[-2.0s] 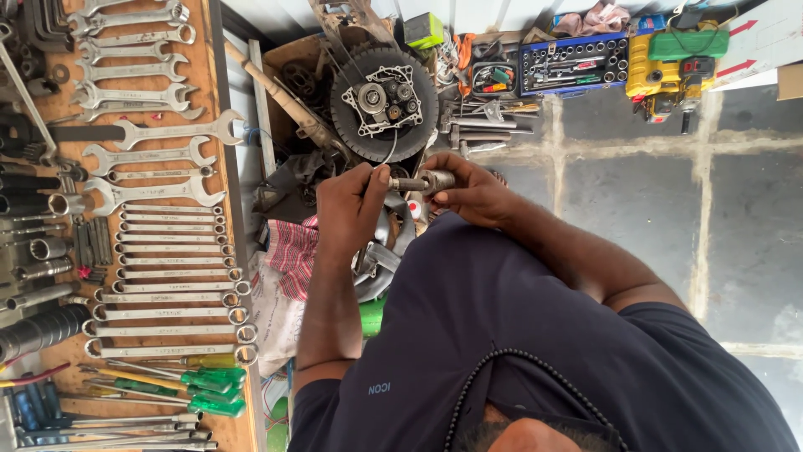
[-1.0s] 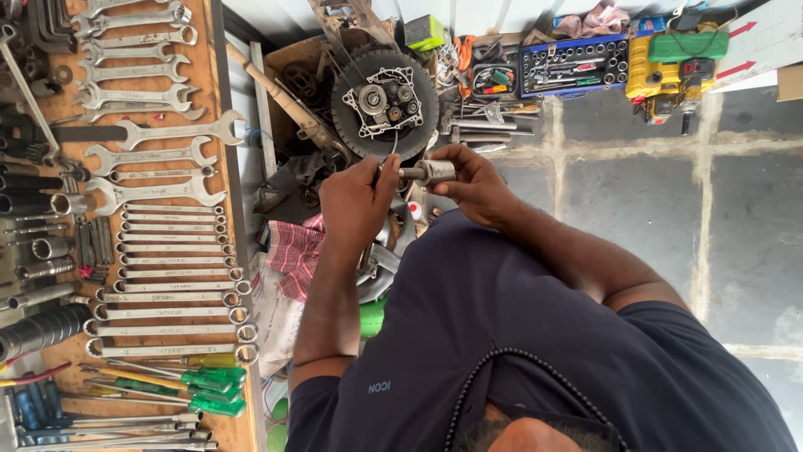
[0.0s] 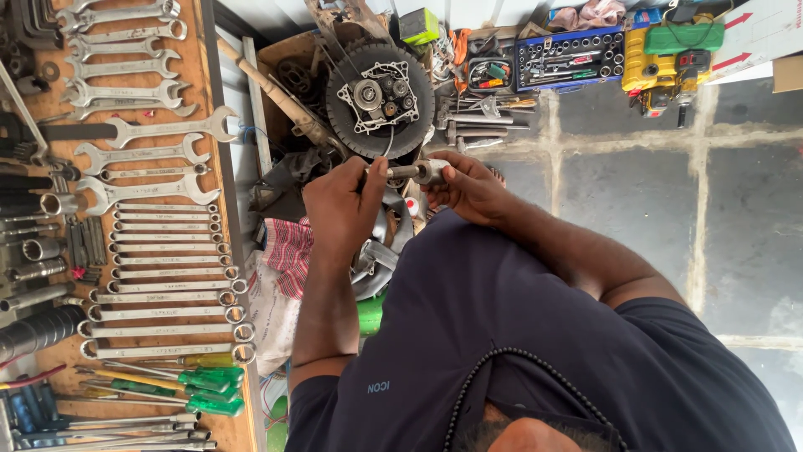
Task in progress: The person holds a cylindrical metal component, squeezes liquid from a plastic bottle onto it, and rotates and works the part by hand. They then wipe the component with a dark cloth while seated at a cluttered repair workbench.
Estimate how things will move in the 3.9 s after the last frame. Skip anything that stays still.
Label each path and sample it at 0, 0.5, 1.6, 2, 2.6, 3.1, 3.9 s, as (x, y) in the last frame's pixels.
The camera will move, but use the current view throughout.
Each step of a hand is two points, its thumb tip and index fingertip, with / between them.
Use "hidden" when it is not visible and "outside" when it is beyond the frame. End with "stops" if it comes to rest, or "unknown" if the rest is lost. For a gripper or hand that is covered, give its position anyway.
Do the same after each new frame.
left hand: (385, 160)/(362, 188) (416, 179)/(381, 184) (402, 161)/(377, 191) (394, 161)/(377, 186) (397, 165)/(372, 190) (391, 163)/(370, 188) (394, 160)/(375, 184)
right hand: (451, 167)/(428, 160) (449, 171)/(431, 154) (434, 185)/(435, 157) (438, 184)/(424, 160) (444, 176)/(422, 164) (458, 164)/(423, 159) (453, 163)/(421, 162)

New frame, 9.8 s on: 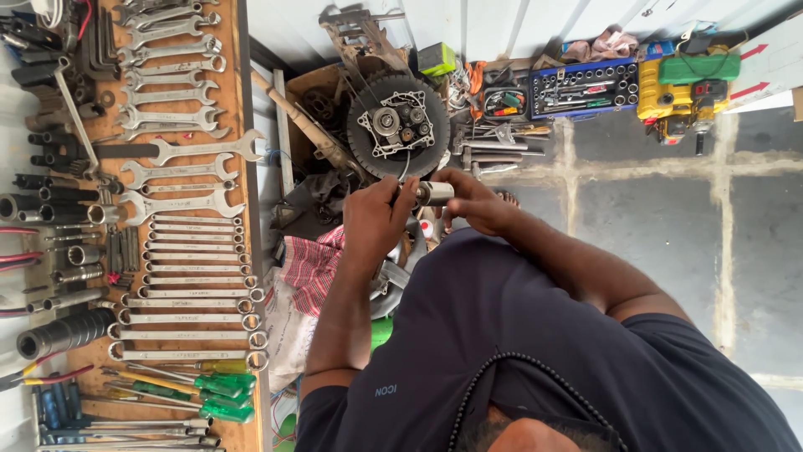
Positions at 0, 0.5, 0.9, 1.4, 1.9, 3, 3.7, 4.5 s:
cylindrical metal component with shaft: (435, 193) (434, 193) (434, 193) (434, 194) (434, 193) (427, 206) (438, 222) (407, 256)
left hand: (415, 181)/(396, 202) (414, 181)/(394, 201) (415, 180)/(394, 202) (416, 181)/(396, 202) (414, 182)/(394, 203) (417, 202)/(396, 222) (429, 220)/(420, 242) (400, 260)/(406, 277)
right hand: (458, 193)/(431, 186) (456, 196)/(431, 183) (456, 188)/(432, 195) (457, 187)/(429, 192) (456, 193)/(430, 193) (491, 174)/(480, 184) (530, 178)/(538, 194) (351, 158)/(349, 143)

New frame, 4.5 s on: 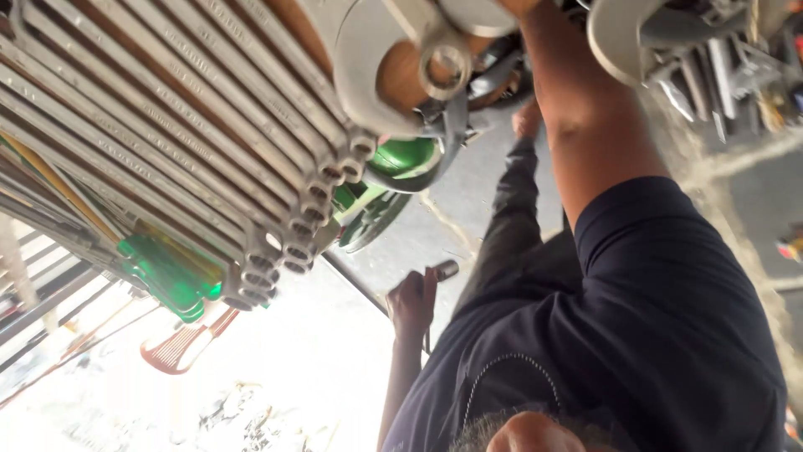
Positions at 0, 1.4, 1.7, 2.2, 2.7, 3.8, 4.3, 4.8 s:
cylindrical metal component with shaft: (444, 270) hidden hidden hidden hidden hidden outside outside
dark cloth: hidden (652, 447) outside (686, 450) (699, 405) (742, 447) (783, 421) outside
left hand: (433, 270)/(424, 291) outside/(610, 415) outside/(662, 424) (736, 451)/(677, 396) outside/(678, 408) (744, 416)/(684, 375) outside/(712, 440) outside/(703, 444)
right hand: (488, 12)/outside (605, 442)/(665, 434) (649, 442)/(692, 449) (699, 448)/(721, 434) (702, 413)/(699, 386) outside outside outside

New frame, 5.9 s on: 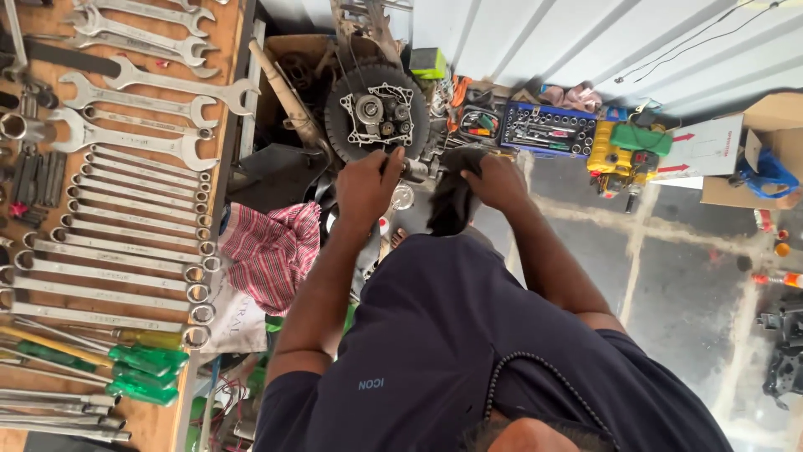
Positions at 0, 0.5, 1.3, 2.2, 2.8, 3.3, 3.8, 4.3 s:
dark cloth: (454, 186) (486, 154) (441, 171) (439, 167) (435, 169) (433, 167) (451, 168) (448, 171)
left hand: (402, 154)/(384, 176) (407, 151)/(390, 174) (420, 151)/(404, 177) (425, 158)/(409, 182) (426, 167)/(404, 183) (425, 178)/(402, 189) (408, 150)/(398, 174) (424, 163)/(410, 185)
right hand: (460, 176)/(483, 174) (503, 164)/(506, 140) (440, 172)/(428, 155) (433, 182)/(426, 173) (433, 175)/(424, 174) (438, 178)/(429, 162) (442, 189)/(442, 180) (421, 190)/(427, 180)

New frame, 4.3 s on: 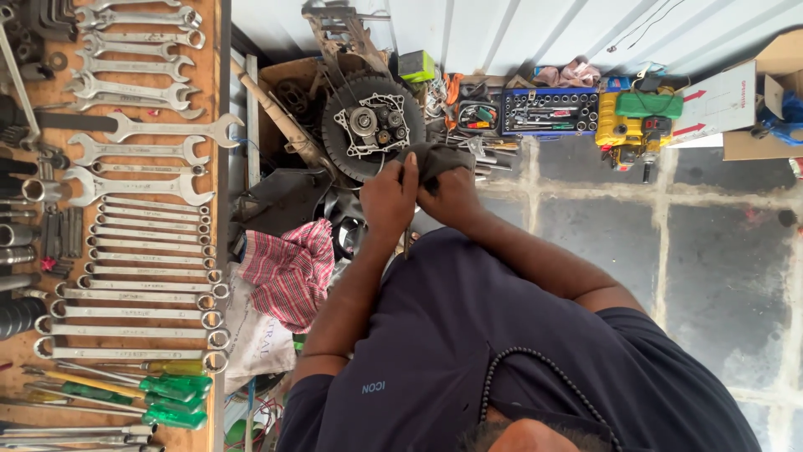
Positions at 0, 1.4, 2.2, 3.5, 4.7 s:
cylindrical metal component with shaft: hidden (430, 186) hidden hidden (352, 231)
dark cloth: (439, 161) (450, 185) (421, 171) (425, 174) hidden
left hand: (413, 157)/(403, 180) (418, 173)/(401, 190) (396, 161)/(391, 185) (406, 180)/(395, 193) (324, 245)/(342, 244)
right hand: (415, 184)/(419, 172) (451, 168)/(450, 160) (419, 186)/(415, 168) (430, 164)/(421, 159) (353, 205)/(344, 202)

